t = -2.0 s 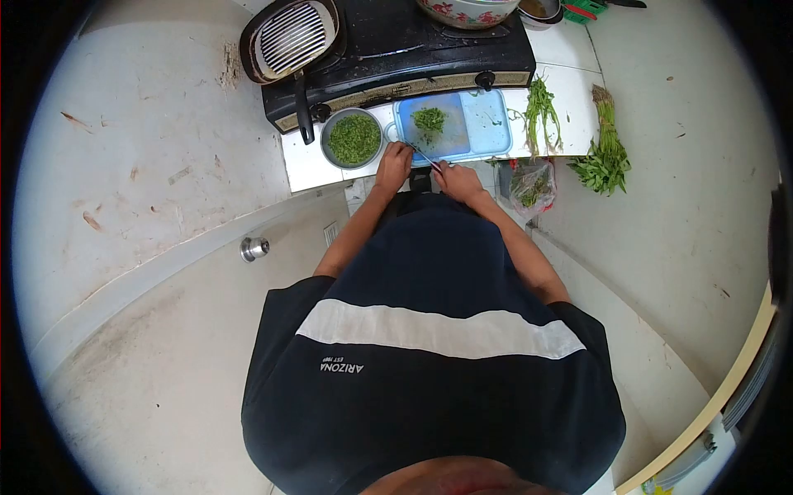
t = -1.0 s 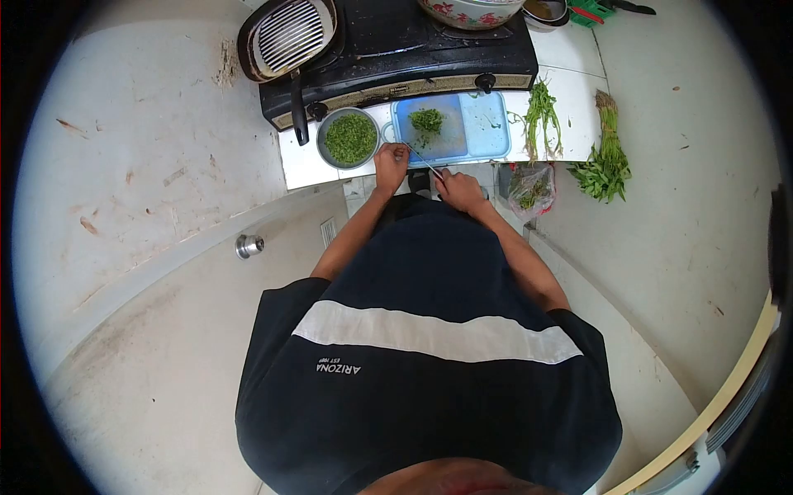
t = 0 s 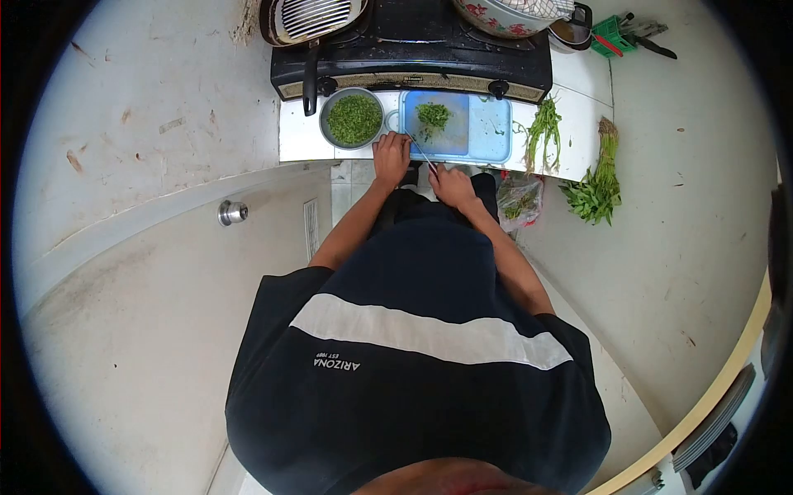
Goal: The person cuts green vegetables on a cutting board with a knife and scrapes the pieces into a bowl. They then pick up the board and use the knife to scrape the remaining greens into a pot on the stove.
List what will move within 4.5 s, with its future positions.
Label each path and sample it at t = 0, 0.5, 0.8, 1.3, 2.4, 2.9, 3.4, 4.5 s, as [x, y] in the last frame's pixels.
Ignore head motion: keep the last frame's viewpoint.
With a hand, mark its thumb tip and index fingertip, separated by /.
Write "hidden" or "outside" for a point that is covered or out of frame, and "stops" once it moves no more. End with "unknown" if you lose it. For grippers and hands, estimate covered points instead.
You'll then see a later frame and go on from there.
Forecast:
red-handled kitchen knife: [426, 158] [431, 155] [425, 160] [434, 155] [429, 152] [431, 151] [434, 140] [443, 156]
left hand: [408, 142]/[407, 140] [406, 147]/[408, 144] [406, 152]/[409, 143] [404, 156]/[410, 143] [402, 158]/[410, 145] [407, 158]/[413, 140] [406, 152]/[412, 135] [419, 151]/[426, 127]
right hand: [430, 173]/[440, 172] [434, 174]/[444, 175] [427, 175]/[438, 173] [436, 171]/[448, 171] [437, 170]/[448, 169] [439, 170]/[449, 169] [443, 159]/[454, 158] [453, 178]/[459, 172]

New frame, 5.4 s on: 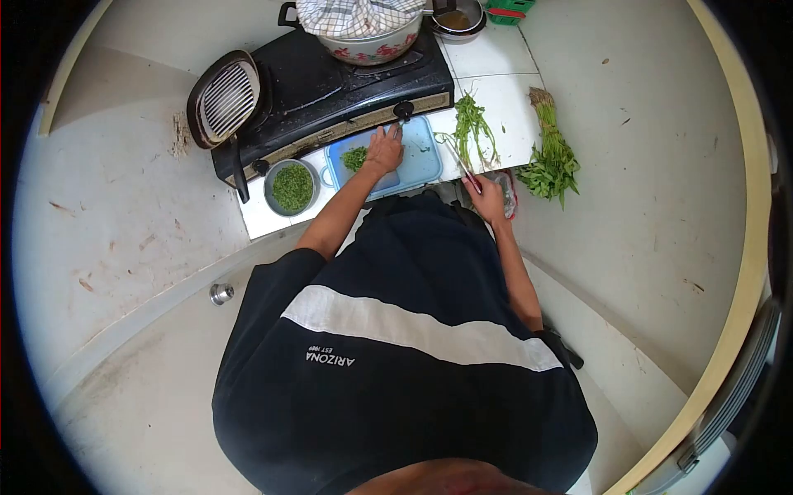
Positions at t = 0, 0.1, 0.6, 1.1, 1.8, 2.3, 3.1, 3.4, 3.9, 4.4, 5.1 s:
red-handled kitchen knife: [463, 167] [470, 170] [484, 167] [482, 157] [451, 124] [402, 121] [385, 138] [385, 127] [380, 138] [385, 173] [368, 200]
small green sprig: [424, 150] [424, 150] [424, 150] [425, 148] [416, 141] [392, 151] [384, 166] [376, 164] [356, 170] [345, 186] [347, 183]
left hand: [400, 149]/[399, 131] [400, 149]/[402, 132] [410, 149]/[417, 140] [419, 151]/[423, 147] [417, 148]/[414, 144] [391, 158]/[391, 154] [378, 168]/[379, 161] [371, 173]/[373, 164] [348, 173]/[351, 169] [341, 187]/[341, 184] [343, 189]/[343, 186]
right hand: [465, 179]/[471, 180] [469, 179]/[475, 180] [483, 176]/[488, 177] [482, 168]/[487, 168] [447, 157]/[455, 151] [399, 167]/[404, 153] [383, 168]/[393, 163] [377, 167]/[389, 163] [373, 172]/[382, 170] [387, 190]/[396, 195] [373, 216]/[384, 216]

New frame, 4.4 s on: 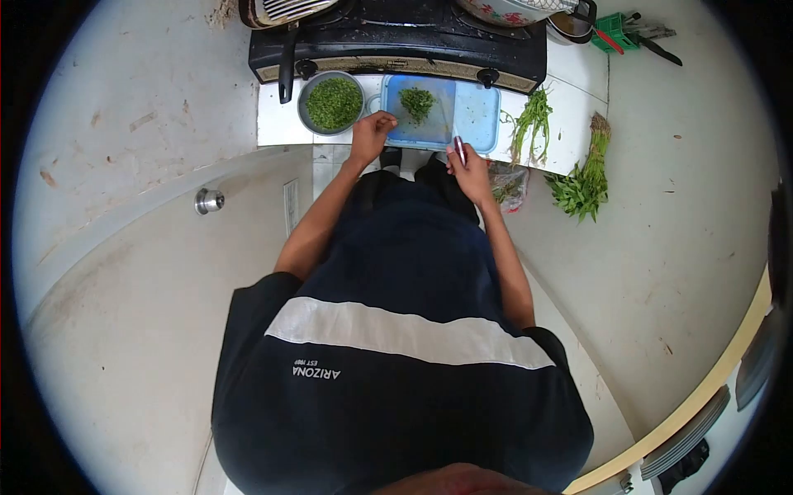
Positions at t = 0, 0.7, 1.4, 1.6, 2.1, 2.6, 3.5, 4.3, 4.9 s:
red-handled kitchen knife: [451, 130] [417, 148] [411, 152] [410, 152] [413, 146] [413, 151] [406, 144] stops
right hand: [449, 149]/[451, 155] [418, 167]/[426, 170] [411, 169]/[420, 171] [411, 169]/[421, 172] [415, 168]/[424, 173] [414, 167]/[424, 173] [408, 159]/[418, 160] stops

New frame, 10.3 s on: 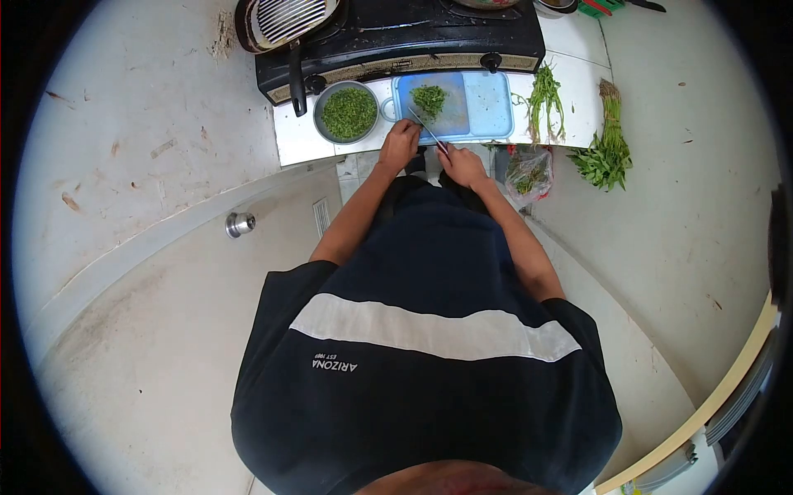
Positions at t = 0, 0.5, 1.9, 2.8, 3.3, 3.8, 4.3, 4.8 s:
left hand: [416, 133]/[419, 129] [416, 131]/[418, 127] [415, 130]/[414, 127] [418, 129]/[419, 126] [416, 129]/[412, 125] [416, 128]/[404, 126] stops

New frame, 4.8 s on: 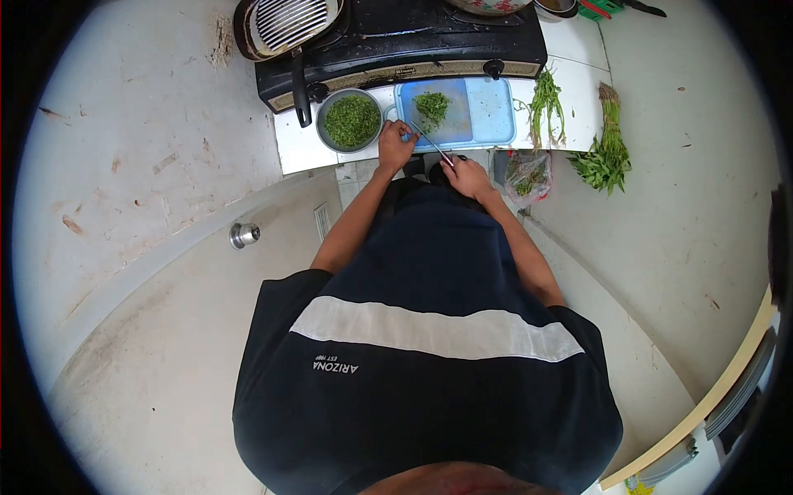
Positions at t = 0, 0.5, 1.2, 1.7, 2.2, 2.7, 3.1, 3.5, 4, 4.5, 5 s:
red-handled kitchen knife: [434, 145] [428, 144] [429, 146] [430, 144] [453, 129] [452, 135] [446, 129] [469, 134] [519, 114] [524, 123] [538, 147]
blue plastic cutting board: [454, 114] [454, 114] [454, 114] [454, 114] [454, 114] [454, 114] [454, 114] [454, 114] [459, 113] [464, 120] [474, 155]
pile of chopped greens: [431, 106] [431, 106] [431, 106] [431, 106] [431, 106] [431, 106] [431, 106] [431, 106] [432, 106] [434, 117] [445, 158]
left hand: [418, 137]/[408, 135] [418, 137]/[406, 137] [417, 138]/[406, 136] [414, 139]/[406, 138] [428, 129]/[434, 109] [421, 128]/[426, 106] [422, 134]/[422, 118] [419, 134]/[418, 118] [421, 141]/[407, 120] [421, 132]/[386, 132] [411, 176]/[398, 185]
right hand: [442, 164]/[453, 166] [436, 163]/[448, 165] [438, 163]/[450, 165] [447, 164]/[457, 158] [463, 145]/[469, 139] [464, 154]/[474, 152] [460, 144]/[466, 141] [480, 150]/[487, 149] [512, 126]/[521, 122] [520, 131]/[525, 125] [533, 150]/[534, 143]

